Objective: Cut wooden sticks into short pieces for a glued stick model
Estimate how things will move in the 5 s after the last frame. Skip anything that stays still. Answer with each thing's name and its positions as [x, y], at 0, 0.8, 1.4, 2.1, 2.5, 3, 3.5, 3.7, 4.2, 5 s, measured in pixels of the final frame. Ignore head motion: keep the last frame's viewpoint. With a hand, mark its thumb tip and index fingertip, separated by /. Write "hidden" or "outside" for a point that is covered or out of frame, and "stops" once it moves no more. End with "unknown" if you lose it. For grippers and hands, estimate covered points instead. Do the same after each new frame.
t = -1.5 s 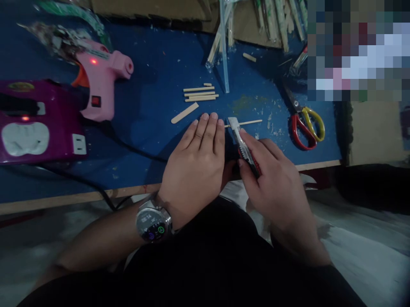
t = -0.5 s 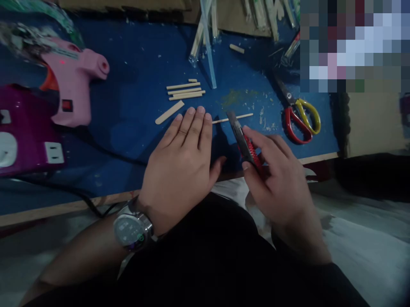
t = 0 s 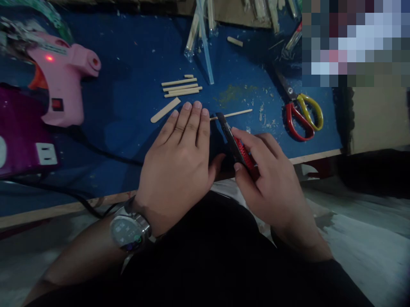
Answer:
red and black utility knife: [238, 148] [229, 145] [230, 144] [223, 139] [221, 141] [219, 133] stops
thin round wooden stick: [227, 115] [227, 114] [229, 111] [229, 111] [228, 111] [229, 109] [227, 107] [227, 107] [227, 103] [226, 102]
left hand: [219, 153]/[211, 109] [219, 155]/[213, 114] [218, 150]/[209, 109] [209, 146]/[209, 110] [207, 144]/[207, 108] [209, 143]/[207, 106] [210, 143]/[207, 106] [210, 144]/[208, 105] [210, 142]/[207, 100] [211, 142]/[206, 98]
right hand: [241, 163]/[229, 131] [234, 162]/[223, 127] [231, 160]/[223, 125] [227, 159]/[220, 123] [227, 159]/[220, 123] [227, 155]/[220, 120] [225, 152]/[219, 116] [225, 153]/[219, 117] [226, 152]/[220, 117] [228, 150]/[219, 114]

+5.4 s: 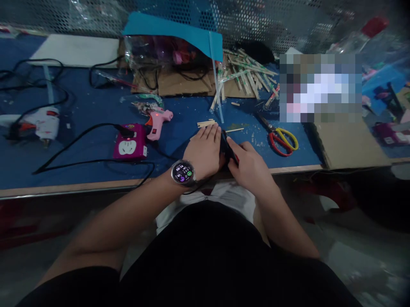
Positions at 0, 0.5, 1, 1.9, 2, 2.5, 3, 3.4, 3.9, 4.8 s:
red and black utility knife: [227, 149] [226, 145] [224, 142] [231, 146] [230, 144] [230, 143] [235, 141] [229, 140] [242, 131] [240, 103]
thin round wooden stick: [230, 130] [229, 128] [229, 128] [228, 127] [228, 127] [227, 127] [227, 126] [227, 126] [223, 129] [213, 124]
left hand: [222, 152]/[219, 127] [222, 152]/[219, 127] [224, 151]/[219, 127] [222, 151]/[218, 126] [223, 151]/[219, 126] [223, 151]/[216, 129] [222, 149]/[215, 127] [223, 148]/[215, 126] [215, 137]/[215, 132] [200, 125]/[199, 128]
right hand: [232, 158]/[227, 138] [230, 153]/[224, 132] [229, 147]/[223, 128] [234, 156]/[229, 136] [233, 154]/[227, 135] [232, 152]/[227, 133] [236, 150]/[230, 131] [231, 149]/[226, 130] [243, 139]/[240, 121] [219, 127]/[216, 133]

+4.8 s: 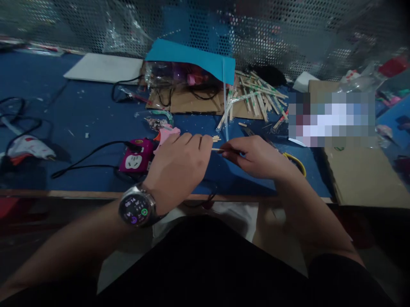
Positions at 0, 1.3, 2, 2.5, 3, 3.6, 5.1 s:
thin round wooden stick: [217, 149] [212, 155] [212, 158] [212, 161] [212, 161] [211, 163] [211, 165]
left hand: [203, 151]/[203, 151] [208, 156]/[202, 163] [206, 160]/[196, 168] [209, 162]/[196, 169] [207, 162]/[200, 171] [207, 165]/[196, 173] [207, 167]/[196, 175]
right hand: [222, 153]/[219, 157] [216, 157]/[222, 165] [216, 160]/[216, 166] [215, 163]/[219, 170] [214, 164]/[221, 170] [215, 165]/[218, 173] [213, 169]/[219, 175]

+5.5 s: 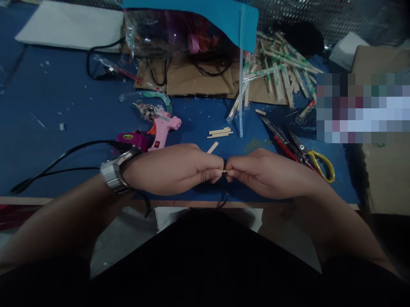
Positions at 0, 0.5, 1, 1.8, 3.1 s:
thin round wooden stick: [224, 171] [227, 170] [226, 168] [223, 162] [223, 165]
left hand: [220, 174]/[207, 185] [225, 173]/[210, 183] [225, 171]/[210, 182] [225, 163]/[209, 178] [215, 167]/[208, 174]
right hand: [228, 176]/[235, 183] [231, 175]/[237, 184] [229, 173]/[237, 180] [233, 166]/[228, 169] [228, 167]/[229, 178]

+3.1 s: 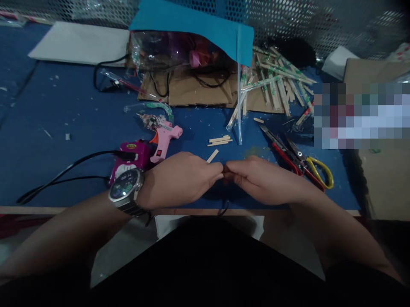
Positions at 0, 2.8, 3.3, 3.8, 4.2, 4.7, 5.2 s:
thin round wooden stick: [224, 173] [213, 163] [210, 164] [209, 164] [209, 164] [210, 162] [213, 167]
dark blue glue gun: hidden hidden hidden [6, 69] outside stops
black power cord: hidden hidden hidden [120, 77] [135, 78] [113, 72] outside
right hand: [228, 175]/[229, 185] [222, 164]/[224, 162] [218, 165]/[223, 163] [218, 164]/[222, 163] [219, 163]/[223, 163] [220, 162]/[224, 162] [222, 161]/[227, 164]

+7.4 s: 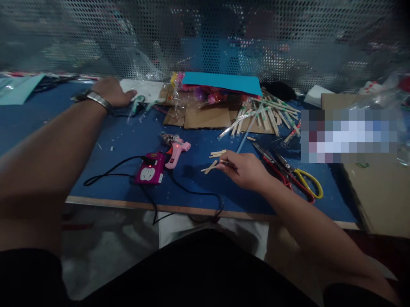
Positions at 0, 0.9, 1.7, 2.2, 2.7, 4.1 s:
thin round wooden stick: [211, 168] [218, 173] [220, 174] [215, 172] stops
left hand: [143, 92]/[136, 83] [207, 174]/[203, 177] [215, 177]/[208, 171] [204, 171]/[200, 173] [207, 173]/[204, 171] [205, 171]/[205, 173]
right hand: [217, 165]/[220, 165] [228, 155]/[226, 159] [234, 161]/[225, 162] [225, 171]/[218, 174] [224, 169]/[219, 172] [222, 173]/[219, 176]

